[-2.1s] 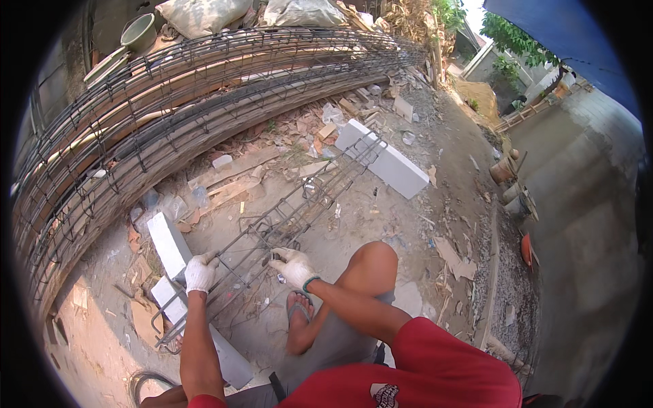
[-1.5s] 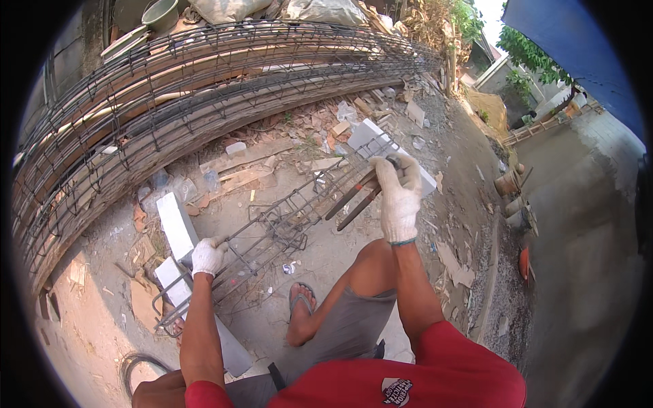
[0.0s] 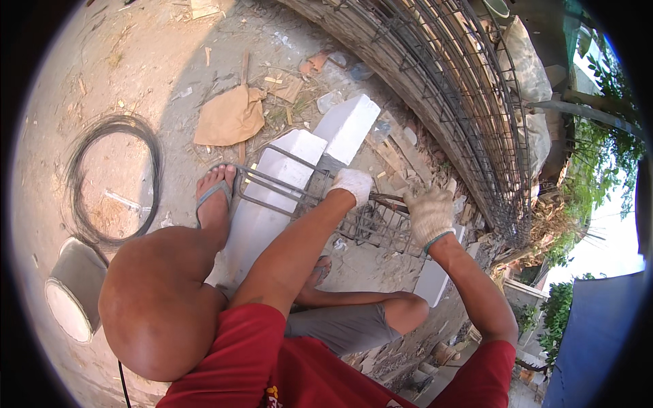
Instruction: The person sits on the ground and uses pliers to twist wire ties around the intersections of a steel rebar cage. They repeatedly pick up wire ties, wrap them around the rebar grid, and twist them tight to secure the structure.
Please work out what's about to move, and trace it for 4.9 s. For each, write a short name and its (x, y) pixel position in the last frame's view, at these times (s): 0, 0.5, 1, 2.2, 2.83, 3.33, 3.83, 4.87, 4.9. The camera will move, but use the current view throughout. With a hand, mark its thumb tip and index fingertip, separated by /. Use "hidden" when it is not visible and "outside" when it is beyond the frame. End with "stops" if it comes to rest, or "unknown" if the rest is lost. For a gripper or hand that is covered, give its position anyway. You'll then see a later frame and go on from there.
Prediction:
long-handled steel pliers: (392, 202) (399, 208) (395, 202) (398, 198) (400, 199) (402, 206) (398, 198) (364, 281) (365, 284)
left hand: (361, 192)/(360, 190) (362, 194)/(359, 192) (362, 192)/(360, 189) (361, 195)/(359, 191) (364, 196)/(360, 191) (362, 195)/(361, 191) (362, 195)/(360, 189) (373, 172)/(371, 166) (379, 181)/(377, 174)
right hand: (418, 209)/(416, 199) (410, 231)/(416, 219) (414, 213)/(425, 199) (417, 211)/(422, 200) (424, 215)/(425, 197) (410, 217)/(420, 222) (418, 210)/(423, 192) (358, 298)/(350, 281) (358, 302)/(352, 286)

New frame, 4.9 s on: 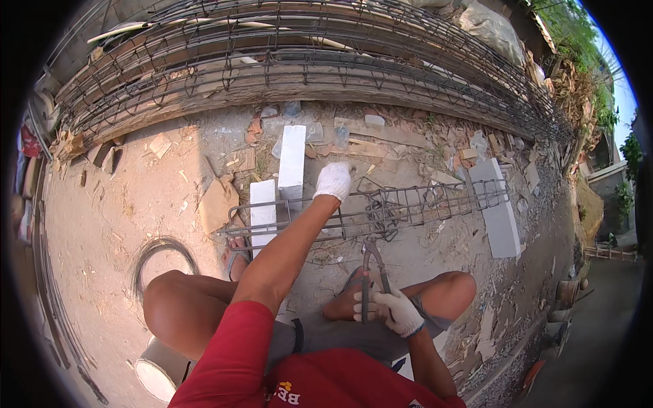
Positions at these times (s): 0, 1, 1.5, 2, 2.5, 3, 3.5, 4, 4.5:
long-handled steel pliers: (373, 271) (399, 217) (389, 219) stops
thin tie wire: hidden hidden hidden hidden (387, 155) (362, 235) (334, 243) (324, 248) (337, 247)
left hand: (350, 177)/(349, 172) (333, 240)/(325, 232) (336, 243)/(326, 241) (337, 251)/(328, 248) (340, 249)/(332, 244) (339, 240)/(333, 233) (342, 239)/(334, 235) (338, 240)/(330, 240) (341, 239)/(335, 234)
right hand: (375, 291)/(368, 279) (399, 217)/(404, 213) (428, 191)/(428, 186) (384, 176)/(384, 177) (394, 163)/(389, 159) (383, 231)/(383, 223) (338, 239)/(336, 237) (317, 246)/(317, 245) (340, 241)/(338, 238)

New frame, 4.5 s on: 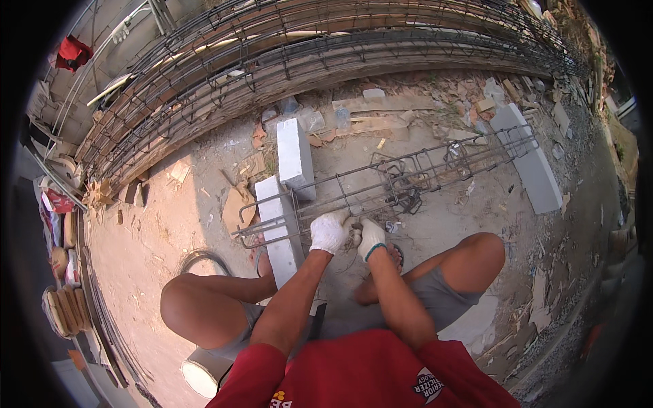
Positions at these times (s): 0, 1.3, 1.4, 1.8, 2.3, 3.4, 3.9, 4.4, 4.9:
thin tie wire: (353, 231) (353, 214) (351, 213) hidden hidden (345, 228) (344, 232) hidden hidden
left hand: (352, 222)/(347, 218) (357, 218)/(354, 211) (357, 219)/(354, 212) (357, 218)/(355, 212) (361, 218)/(354, 213) (347, 220)/(342, 217) (345, 219)/(339, 217) (341, 221)/(333, 216) (341, 219)/(331, 217)
right hand: (357, 224)/(355, 222) (360, 206)/(365, 203) (357, 207)/(363, 206) (366, 208)/(365, 210) (368, 209)/(373, 219) (351, 221)/(352, 227) (346, 244)/(347, 236) (327, 240)/(331, 236) (324, 242)/(327, 240)

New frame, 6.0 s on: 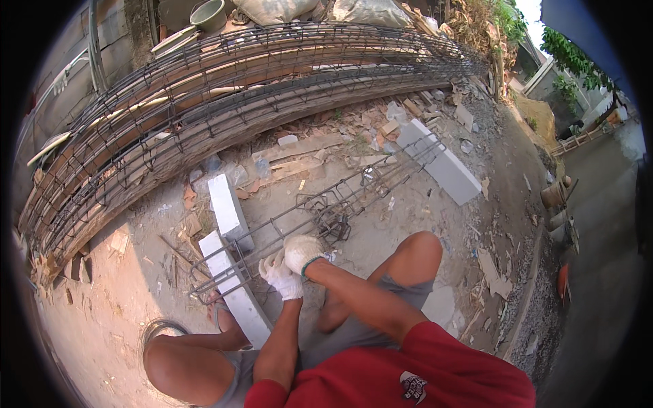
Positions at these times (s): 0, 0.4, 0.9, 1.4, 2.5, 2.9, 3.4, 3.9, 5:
long-handled steel pliers: (330, 219) (330, 219) (330, 219) (330, 219) (330, 219) (330, 219) (330, 219) (339, 222) (321, 267)
left hand: (293, 258)/(285, 251) (289, 261)/(284, 256) (287, 261)/(282, 255) (292, 260)/(287, 252) (290, 250)/(283, 256) (289, 250)/(282, 254) (290, 249)/(283, 255) (292, 247)/(285, 252) (294, 245)/(288, 250)
right hand: (286, 254)/(289, 250) (280, 251)/(285, 249) (280, 250)/(283, 252) (293, 253)/(293, 255) (296, 257)/(293, 264) (304, 257)/(305, 254) (308, 253)/(313, 252) (344, 214)/(352, 209) (332, 287)/(329, 271)

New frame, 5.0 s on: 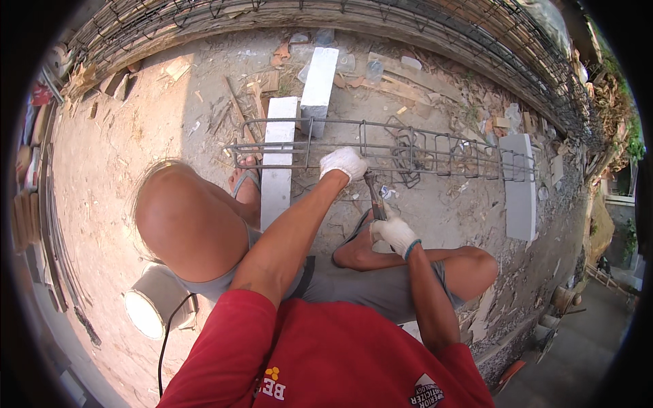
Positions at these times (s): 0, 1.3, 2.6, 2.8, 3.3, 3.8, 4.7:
long-handled steel pliers: (375, 199) (375, 202) (368, 216) (370, 213) stops
left hand: (367, 161)/(355, 162) (367, 161)/(356, 161) (377, 188)/(377, 191) (378, 187)/(380, 188) (380, 183)/(380, 185) (385, 182)/(386, 189) (386, 181)/(386, 190)
right hand: (374, 226)/(379, 208) (377, 221)/(385, 206) (366, 216)/(360, 221) (370, 218)/(363, 220) (368, 230)/(381, 214) (368, 226)/(379, 217) (370, 222)/(365, 227)

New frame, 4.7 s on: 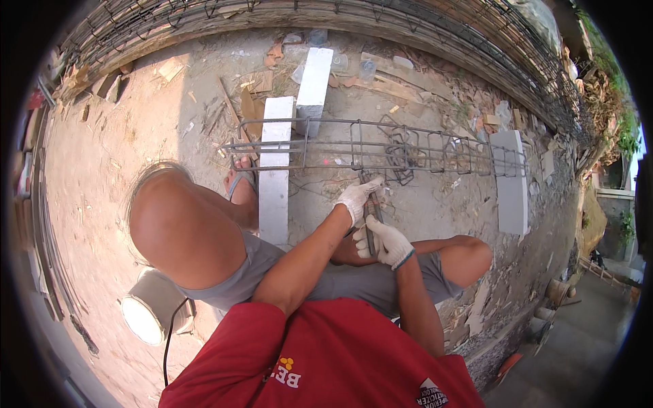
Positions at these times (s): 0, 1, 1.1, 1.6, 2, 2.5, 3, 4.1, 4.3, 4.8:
long-handled steel pliers: (370, 212) (370, 209) (369, 212) (363, 211) (354, 217) (334, 200) (335, 198) (338, 202) (334, 204) (330, 205)
thin tie wire: (355, 178) (354, 178) (357, 179) (355, 175) (342, 183) (332, 186) (329, 189) (311, 186) (309, 182) (315, 182)
left hand: (381, 179)/(380, 187) (379, 177)/(378, 187) (379, 180)/(378, 188) (366, 169)/(371, 179) (343, 185)/(348, 192) (331, 188)/(332, 185) (327, 182)/(329, 189) (300, 128)/(297, 120) (303, 122)/(305, 113) (309, 127)/(312, 120)
right hand: (366, 219)/(361, 224) (367, 225)/(379, 220) (363, 221)/(361, 228) (361, 219)/(352, 225) (355, 225)/(342, 223) (338, 204)/(339, 200) (332, 203)/(325, 199) (325, 191)/(323, 188) (323, 176)/(325, 168) (333, 179)/(333, 171)

